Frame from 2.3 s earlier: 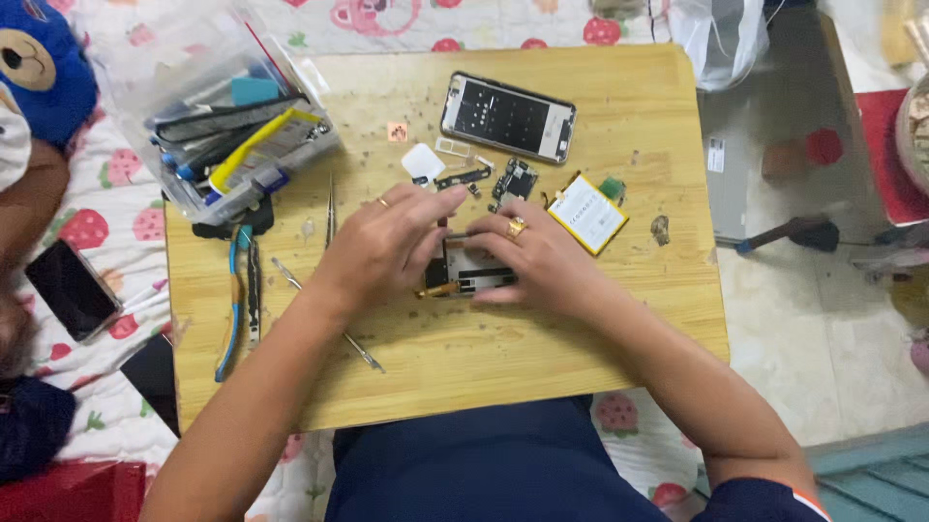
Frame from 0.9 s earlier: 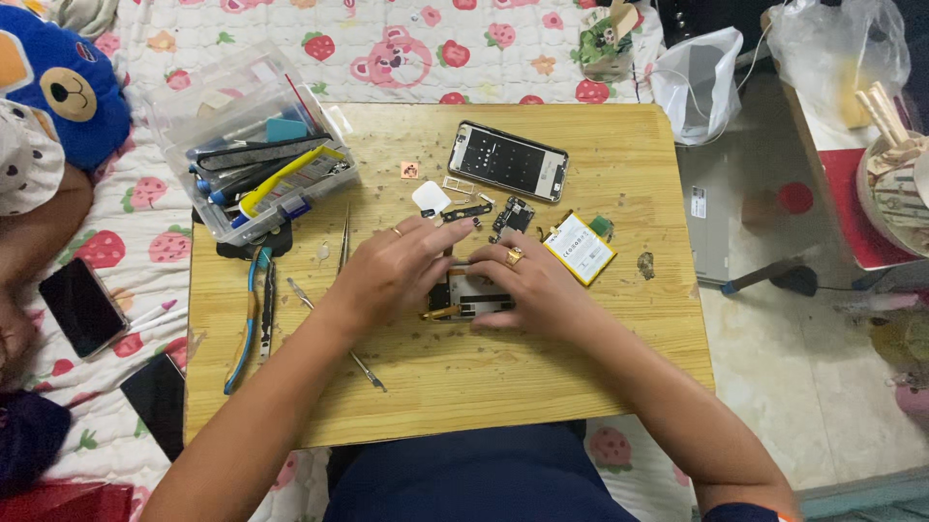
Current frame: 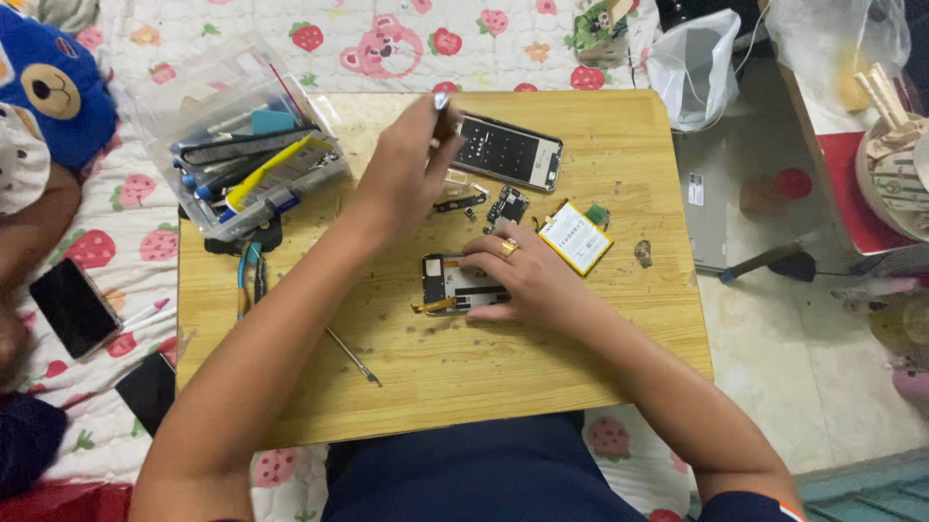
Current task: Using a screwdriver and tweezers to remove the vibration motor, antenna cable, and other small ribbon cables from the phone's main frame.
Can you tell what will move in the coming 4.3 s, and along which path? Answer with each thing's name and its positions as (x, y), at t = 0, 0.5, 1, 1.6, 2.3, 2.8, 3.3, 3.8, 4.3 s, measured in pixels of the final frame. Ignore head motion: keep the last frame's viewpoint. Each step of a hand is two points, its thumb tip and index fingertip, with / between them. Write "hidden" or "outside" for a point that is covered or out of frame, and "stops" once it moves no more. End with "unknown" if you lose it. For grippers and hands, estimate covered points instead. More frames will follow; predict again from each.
dark precision screwdriver: (440, 119) (470, 81) (395, 227) (415, 235) (420, 248) (422, 239) stops
left hand: (458, 137)/(457, 129) (478, 104)/(476, 101) (409, 246)/(387, 191) (423, 251)/(419, 210) (436, 256)/(432, 231) (430, 245)/(433, 225) stops

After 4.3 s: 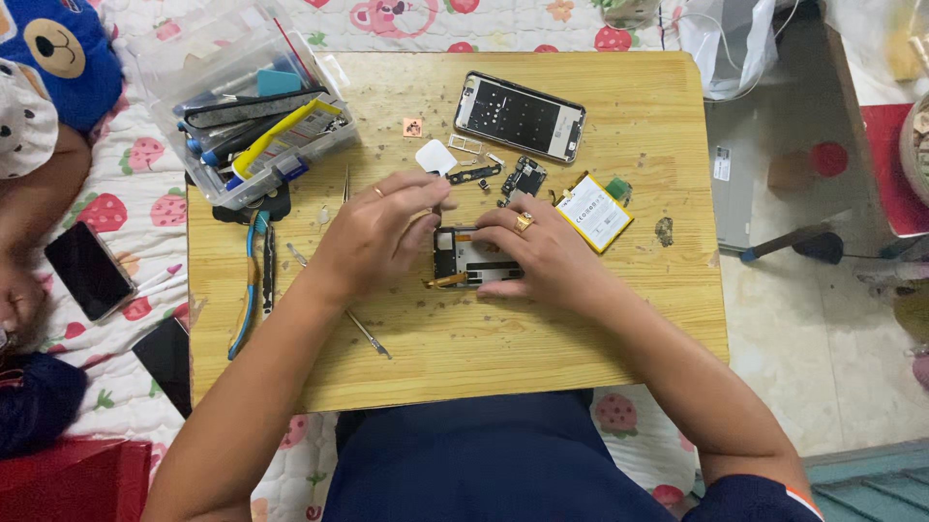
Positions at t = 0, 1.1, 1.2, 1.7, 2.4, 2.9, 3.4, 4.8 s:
dark precision screwdriver: (437, 210) (437, 211) (435, 208) (435, 208) (422, 182) (487, 77) (451, 96) (464, 226)
left hand: (441, 216)/(447, 196) (444, 222)/(444, 196) (443, 222)/(443, 194) (441, 223)/(443, 189) (436, 206)/(415, 140) (491, 94)/(487, 94) (463, 113)/(461, 103) (467, 237)/(474, 218)

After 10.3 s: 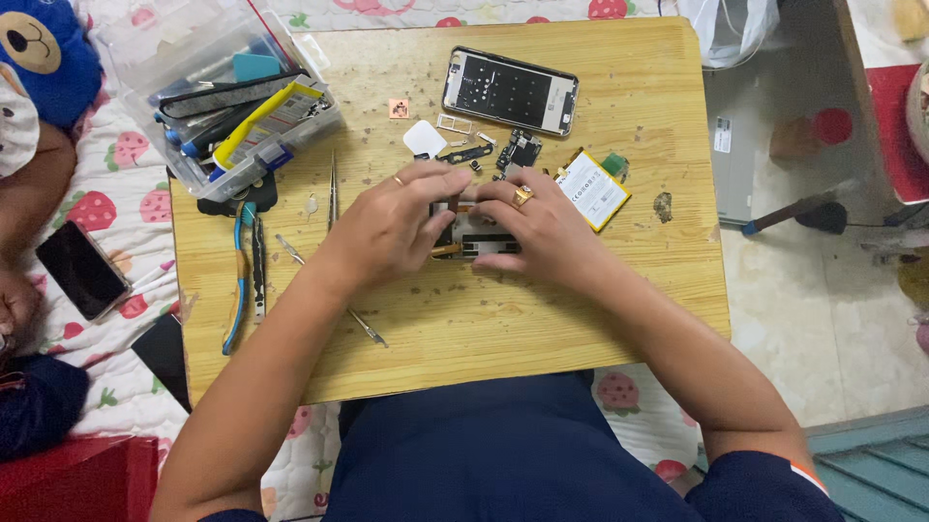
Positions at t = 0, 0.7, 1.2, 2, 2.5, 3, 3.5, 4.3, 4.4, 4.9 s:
dark precision screwdriver: (453, 200) (426, 181) (464, 32) (416, 188) (426, 196) stops
left hand: (458, 208)/(467, 183) (438, 194)/(434, 149) (474, 48)/(469, 51) (425, 206)/(414, 165) (433, 206)/(426, 184) (439, 206)/(446, 191) (438, 205)/(436, 187) (441, 207)/(447, 179) stops

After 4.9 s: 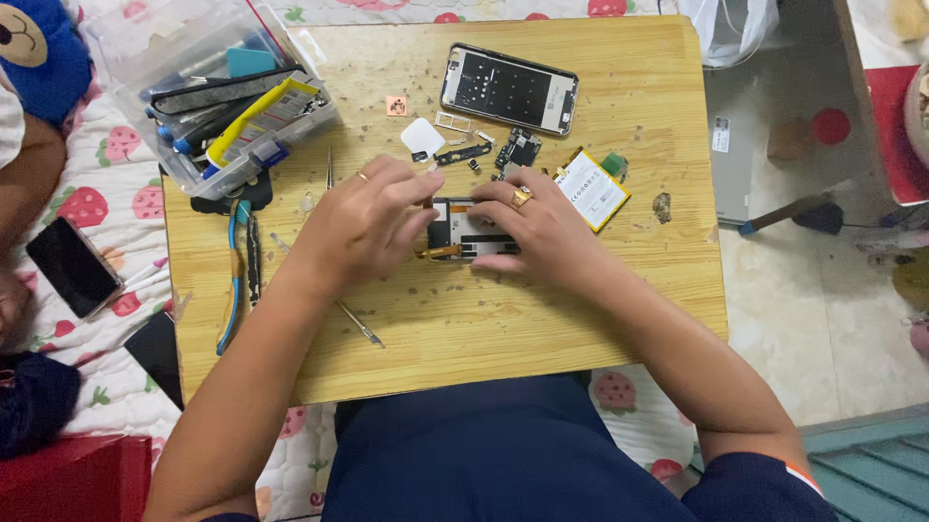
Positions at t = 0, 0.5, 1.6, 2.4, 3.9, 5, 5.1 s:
dark precision screwdriver: (427, 199) (416, 176) (427, 79) (423, 192) stops
left hand: (436, 211)/(442, 181) (418, 196)/(413, 143) (448, 99)/(451, 80) (431, 211)/(427, 171) (440, 214)/(443, 185) (436, 203)/(441, 174) (435, 209)/(436, 182)
right hand: (467, 264)/(474, 214) (468, 264)/(474, 214) (469, 264)/(476, 210) (465, 255)/(483, 243) stops

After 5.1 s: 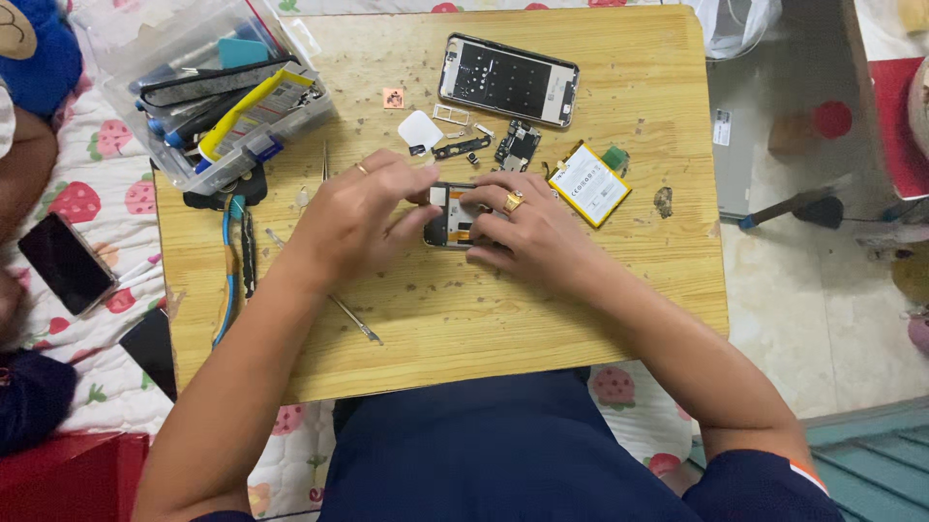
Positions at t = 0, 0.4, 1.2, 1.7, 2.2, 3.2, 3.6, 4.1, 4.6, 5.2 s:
left hand: (434, 206)/(434, 178) (430, 202)/(441, 175) (433, 208)/(434, 178) (429, 205)/(432, 171) (428, 199)/(433, 174) (436, 212)/(441, 184) (426, 197)/(445, 158) (431, 228)/(447, 164) (427, 215)/(455, 158) (414, 225)/(449, 158)

